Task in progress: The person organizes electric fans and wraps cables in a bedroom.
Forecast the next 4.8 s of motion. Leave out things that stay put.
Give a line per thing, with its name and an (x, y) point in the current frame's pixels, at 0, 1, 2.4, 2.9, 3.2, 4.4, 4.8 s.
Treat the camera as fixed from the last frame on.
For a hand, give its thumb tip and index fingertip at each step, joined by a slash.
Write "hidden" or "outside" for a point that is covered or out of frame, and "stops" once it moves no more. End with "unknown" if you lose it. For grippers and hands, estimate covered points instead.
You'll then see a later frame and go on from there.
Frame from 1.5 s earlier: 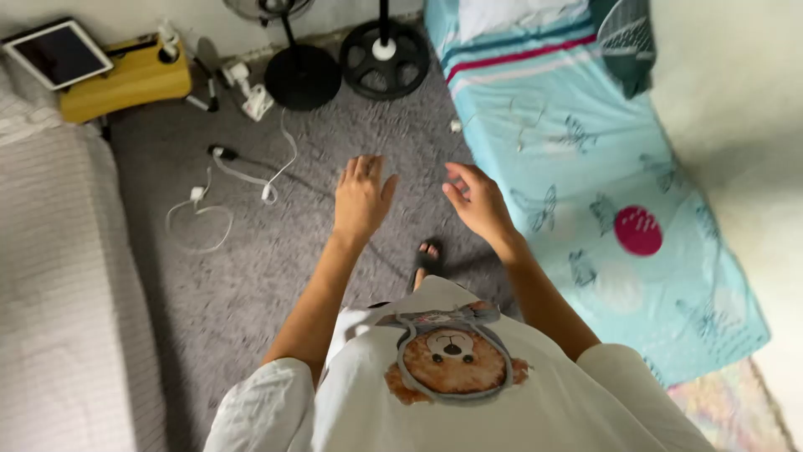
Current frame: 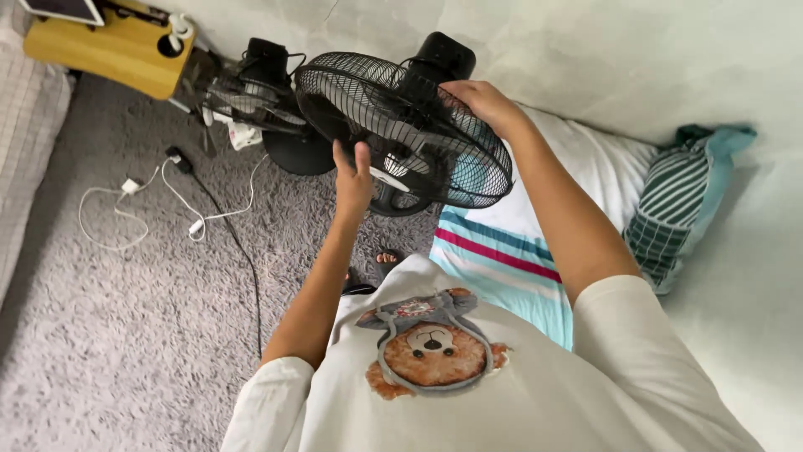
large black pedestal fan: (404, 132) (356, 177) outside outside outside outside outside
left hand: (363, 147)/(335, 138) (316, 215)/(356, 208) outside outside outside outside outside
right hand: (449, 84)/(437, 92) (381, 135)/(381, 146) outside outside outside outside outside

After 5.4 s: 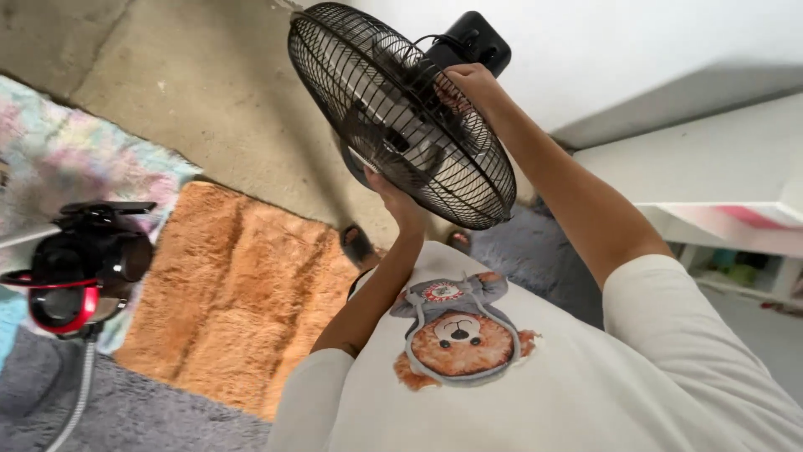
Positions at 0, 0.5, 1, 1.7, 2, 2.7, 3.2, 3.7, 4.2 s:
large black pedestal fan: (404, 116) (492, 111) (514, 106) (513, 113) (532, 117) (514, 201) hidden hidden hidden
left hand: (375, 178)/(367, 164) (458, 170)/(441, 164) (474, 168)/(457, 159) (474, 163)/(457, 158) (472, 153)/(471, 152) outside/(274, 451) outside outside outside
right hand: (447, 72)/(440, 74) (513, 65)/(502, 79) (537, 67)/(529, 83) (549, 64)/(532, 72) (584, 38)/(568, 30) (285, 321)/(287, 324) outside outside outside

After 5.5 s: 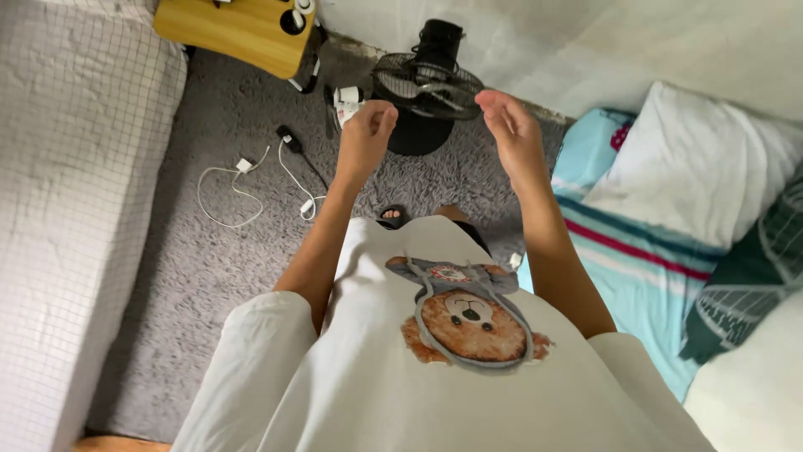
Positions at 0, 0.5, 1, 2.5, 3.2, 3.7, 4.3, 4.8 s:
small black stand fan: (429, 85) (429, 85) (419, 84) (285, 447) outside outside outside outside
left hand: (393, 111)/(390, 109) (418, 101)/(389, 99) (416, 115)/(398, 116) (318, 429)/(315, 416) outside outside outside outside
right hand: (486, 109)/(478, 98) (436, 62)/(428, 64) (423, 78)/(422, 80) (247, 428)/(258, 418) outside outside outside outside

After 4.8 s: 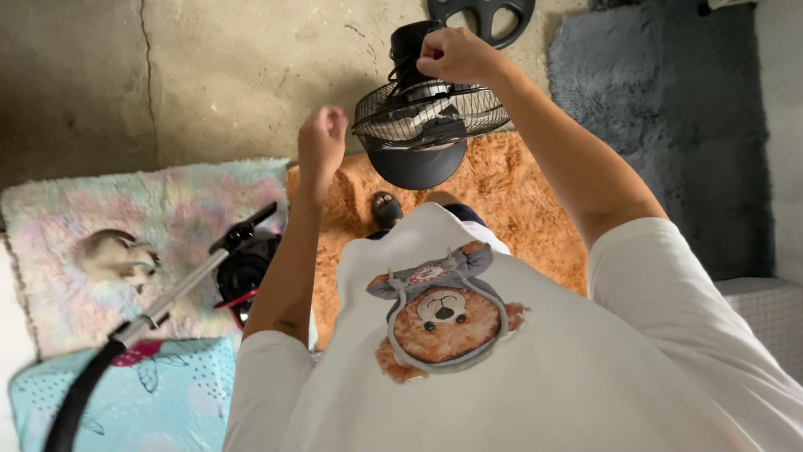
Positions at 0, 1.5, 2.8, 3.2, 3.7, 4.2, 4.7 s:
small black stand fan: (427, 110) outside outside outside outside outside hidden
left hand: (344, 115)/(340, 115) outside outside outside outside (467, 148)/(462, 148) (503, 330)/(499, 325)
right hand: (421, 69)/(430, 65) outside outside outside (426, 6)/(422, 9) (399, 267)/(403, 254) (416, 434)/(424, 420)

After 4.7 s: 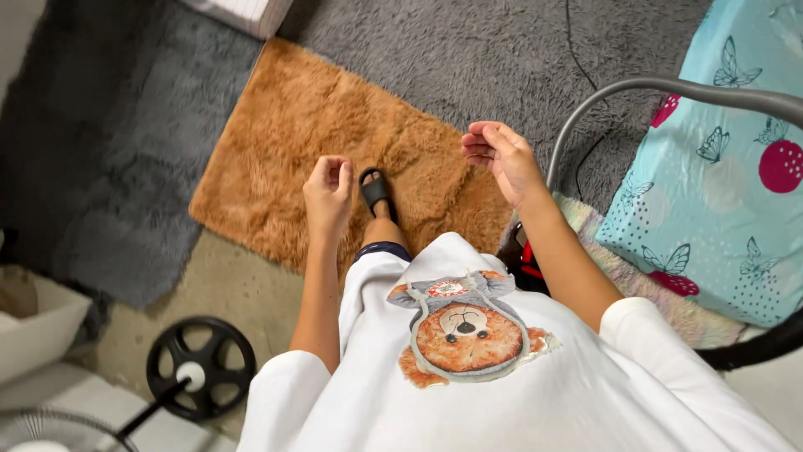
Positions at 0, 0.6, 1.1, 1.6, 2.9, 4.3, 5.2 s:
left hand: (347, 162)/(348, 165) outside outside outside outside outside outside
right hand: (490, 127)/(474, 130) outside outside outside outside outside outside

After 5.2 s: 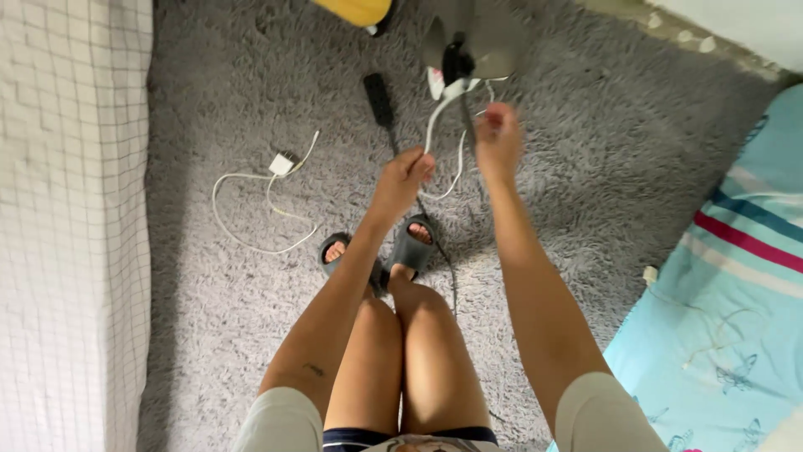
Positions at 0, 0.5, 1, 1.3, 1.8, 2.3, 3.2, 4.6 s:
white clip fan with grey blades and white cord: (457, 68) (454, 84) (427, 203) (325, 395) outside outside outside outside
left hand: (431, 158)/(428, 169) (411, 138)/(411, 132) (418, 129)/(421, 111) (373, 348)/(353, 332) outside outside outside outside
right hand: (485, 112)/(493, 105) (474, 96)/(469, 74) (424, 182)/(411, 147) (375, 210)/(385, 174) (296, 380)/(271, 309) outside outside outside

